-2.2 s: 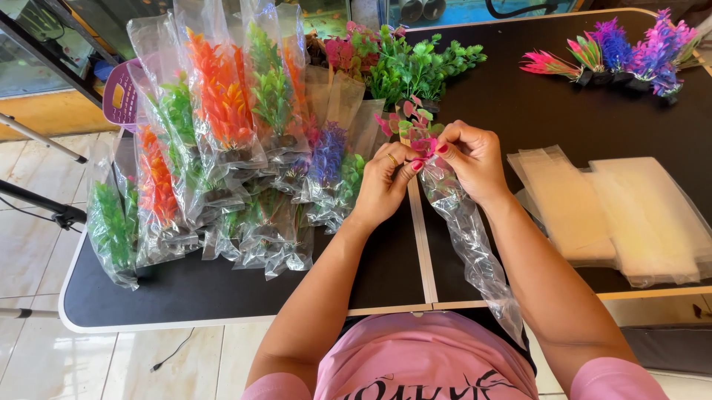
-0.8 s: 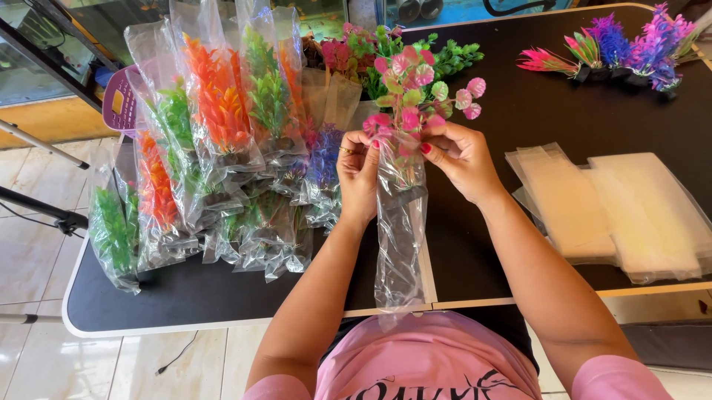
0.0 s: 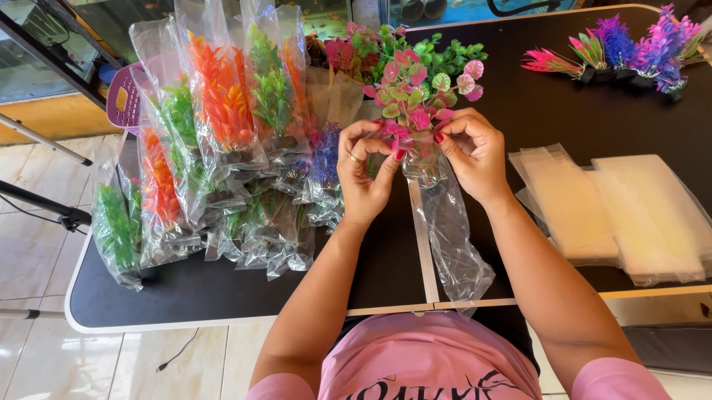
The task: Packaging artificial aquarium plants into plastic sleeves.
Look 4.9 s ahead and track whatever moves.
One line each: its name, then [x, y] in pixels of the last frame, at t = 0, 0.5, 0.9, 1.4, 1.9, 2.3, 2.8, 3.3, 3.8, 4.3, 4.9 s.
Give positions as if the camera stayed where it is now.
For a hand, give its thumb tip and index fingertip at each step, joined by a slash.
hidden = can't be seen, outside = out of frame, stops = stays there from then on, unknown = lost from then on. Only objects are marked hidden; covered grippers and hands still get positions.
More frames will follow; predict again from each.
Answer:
pink and green artificial plant: [418, 117] [421, 130] [431, 141] [425, 129] [422, 126] [418, 137] [406, 162] [415, 138] [428, 139] [426, 150] [419, 145]
clear plastic sleeve: [447, 224] [431, 236] [466, 250] [453, 236] [456, 226] [444, 235] [408, 243] [440, 220] [453, 226] [469, 240] [417, 234]
left hand: [401, 151]/[389, 152] [386, 146]/[378, 150] [394, 148]/[389, 149] [402, 156]/[391, 159] [408, 155]/[399, 155] [404, 155]/[401, 160] [375, 147]/[377, 150] [376, 145]/[375, 149] [394, 144]/[398, 140] [383, 147]/[388, 148] [389, 149]/[381, 151]
right hand: [437, 131]/[441, 135] [441, 139]/[443, 141] [446, 135]/[444, 134] [430, 153]/[442, 133] [430, 136]/[442, 135] [413, 155]/[421, 145] [427, 139]/[430, 144] [417, 149]/[419, 133] [432, 137]/[441, 140] [444, 139]/[441, 135] [429, 169]/[440, 164]

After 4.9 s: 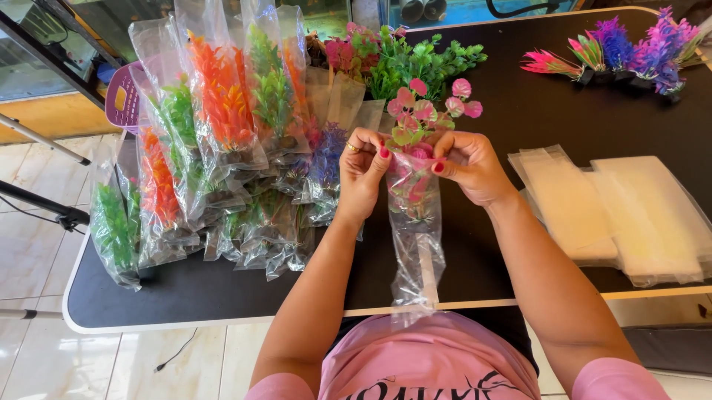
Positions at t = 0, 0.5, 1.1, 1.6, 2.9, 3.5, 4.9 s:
pink and green artificial plant: [418, 144] [426, 143] [418, 169] [426, 170] [417, 150] [416, 146] [421, 163]
clear plastic sleeve: [416, 233] [446, 223] [431, 245] [441, 241] [440, 226] [445, 227] [445, 232]
left hand: [389, 148]/[381, 150] [406, 153]/[390, 150] [397, 153]/[387, 160] [410, 157]/[403, 145] [402, 153]/[400, 146] [417, 170]/[393, 165] [411, 162]/[408, 162]
right hand: [428, 168]/[439, 163] [433, 140]/[446, 127] [417, 172]/[420, 163] [431, 153]/[428, 167] [427, 168]/[424, 170] [423, 160]/[433, 150] [427, 162]/[430, 164]

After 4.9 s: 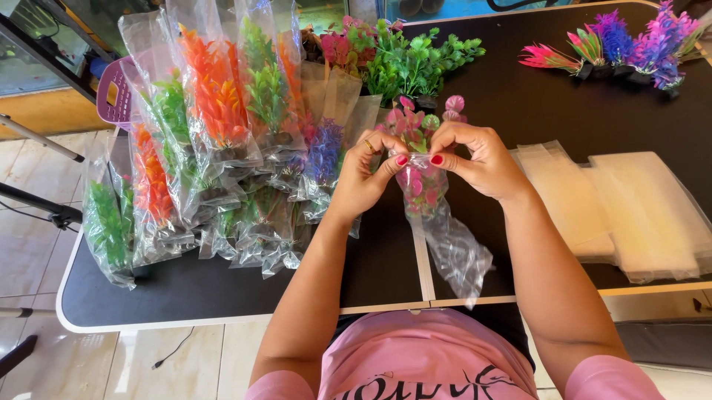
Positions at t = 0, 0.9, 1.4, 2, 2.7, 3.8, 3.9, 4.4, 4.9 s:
pink and green artificial plant: [419, 158] [435, 92] [427, 115] [437, 135] [442, 121] [414, 145] [416, 149] [422, 149] [426, 157]
clear plastic sleeve: [443, 228] [423, 165] [405, 179] [413, 187] [422, 178] [384, 217] [390, 219] [416, 222] [419, 233]
left hand: [409, 157]/[406, 157] [380, 138]/[381, 114] [420, 178]/[428, 160] [424, 194]/[435, 174] [414, 186]/[422, 143] [388, 146]/[389, 145] [392, 151]/[393, 146] [403, 155]/[402, 154] [411, 177]/[404, 167]
right hand: [425, 157]/[428, 159] [444, 104]/[466, 103] [456, 109]/[451, 103] [469, 114]/[483, 105] [483, 82]/[488, 81] [435, 163]/[437, 142] [435, 160]/[443, 146] [439, 148]/[465, 146] [451, 159]/[471, 150]

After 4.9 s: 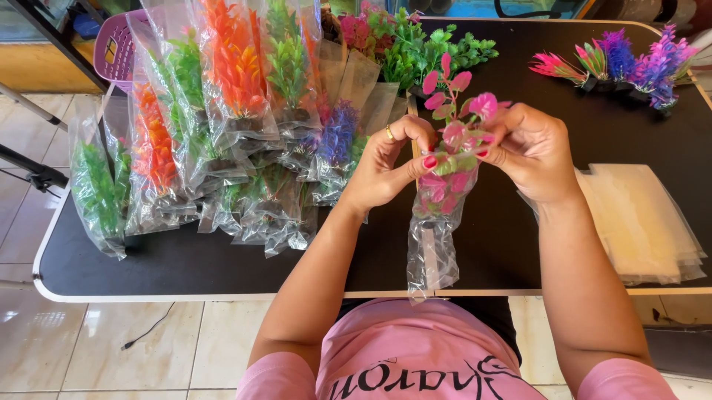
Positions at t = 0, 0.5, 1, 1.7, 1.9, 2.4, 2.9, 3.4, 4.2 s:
pink and green artificial plant: [451, 147] [435, 150] [443, 151] [444, 154] [447, 151] [442, 148] [448, 140] [455, 125] [462, 146]
clear plastic sleeve: [436, 222] [409, 217] [426, 221] [429, 221] [430, 217] [411, 206] [442, 202] [443, 191] [429, 193]
left hand: [438, 164]/[430, 155] [421, 130]/[411, 140] [441, 147]/[436, 130] [443, 162]/[431, 148] [436, 154]/[426, 150] [421, 142]/[419, 119] [435, 150]/[429, 144] [425, 143]/[428, 139] [477, 105]/[475, 110]
right hand: [473, 152]/[493, 144] [454, 162]/[464, 156] [457, 151]/[467, 146] [460, 153]/[468, 146] [462, 148]/[474, 142] [451, 161]/[470, 148] [476, 138]/[478, 143] [483, 133]/[481, 126] [479, 152]/[500, 142]

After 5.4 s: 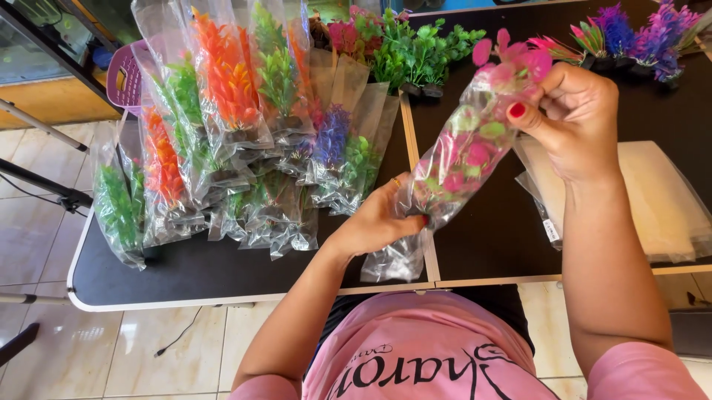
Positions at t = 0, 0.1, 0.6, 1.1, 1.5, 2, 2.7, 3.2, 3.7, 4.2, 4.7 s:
pink and green artificial plant: [469, 139] [475, 148] [465, 175] [426, 182] [424, 190] [423, 184] [438, 185] [438, 192] [443, 180] [450, 174] [442, 156]
clear plastic sleeve: [445, 178] [446, 189] [436, 205] [412, 203] [413, 199] [410, 199] [426, 224] [430, 230] [431, 216] [442, 196] [438, 164]
left hand: [428, 221]/[435, 190] [423, 231]/[428, 201] [410, 240]/[419, 232] [396, 236]/[374, 224] [373, 234]/[360, 228] [377, 238]/[357, 226] [435, 165]/[446, 153] [434, 172]/[427, 165] [447, 145]/[440, 146] [449, 122]/[441, 120] [447, 81]/[458, 97]
right hand: [503, 109]/[527, 108] [508, 121]/[518, 105] [523, 113]/[536, 118] [480, 176]/[486, 157] [475, 190]/[487, 179] [488, 163]/[484, 164] [475, 141]/[471, 145] [471, 151]/[475, 143] [469, 143]/[476, 121] [492, 133]/[509, 120] [471, 130]/[494, 69]

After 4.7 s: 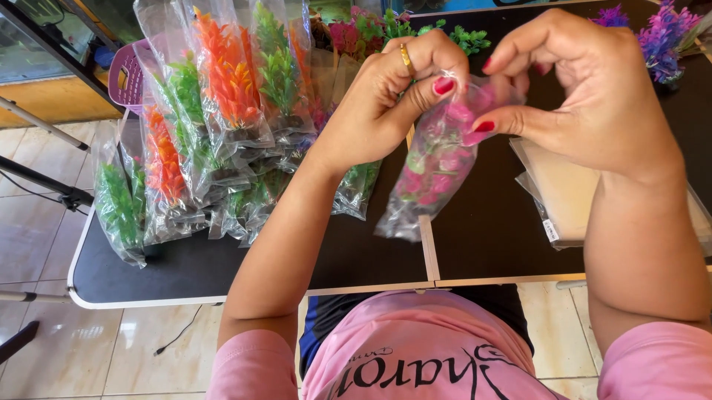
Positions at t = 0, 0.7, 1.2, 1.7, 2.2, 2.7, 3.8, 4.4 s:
pink and green artificial plant: [443, 152] [482, 136] [479, 139] [457, 167] [466, 185] [474, 176] [456, 200] [417, 221]
clear plastic sleeve: [438, 161] [487, 128] [483, 133] [468, 160] [475, 180] [488, 161] [491, 177] [443, 208]
left hand: [448, 78]/[459, 93] [454, 212]/[458, 144] [435, 233]/[429, 200] [416, 245]/[398, 234] [404, 238]/[409, 229] [414, 250]/[414, 218] [396, 259]/[406, 234] [369, 269]/[375, 248]
right hand: [471, 127]/[495, 66] [533, 16]/[562, 13] [573, 23]/[599, 22] [558, 81]/[594, 73] [550, 120]/[533, 60] [568, 72]/[547, 71] [594, 44]/[609, 38] [520, 161]/[482, 138]

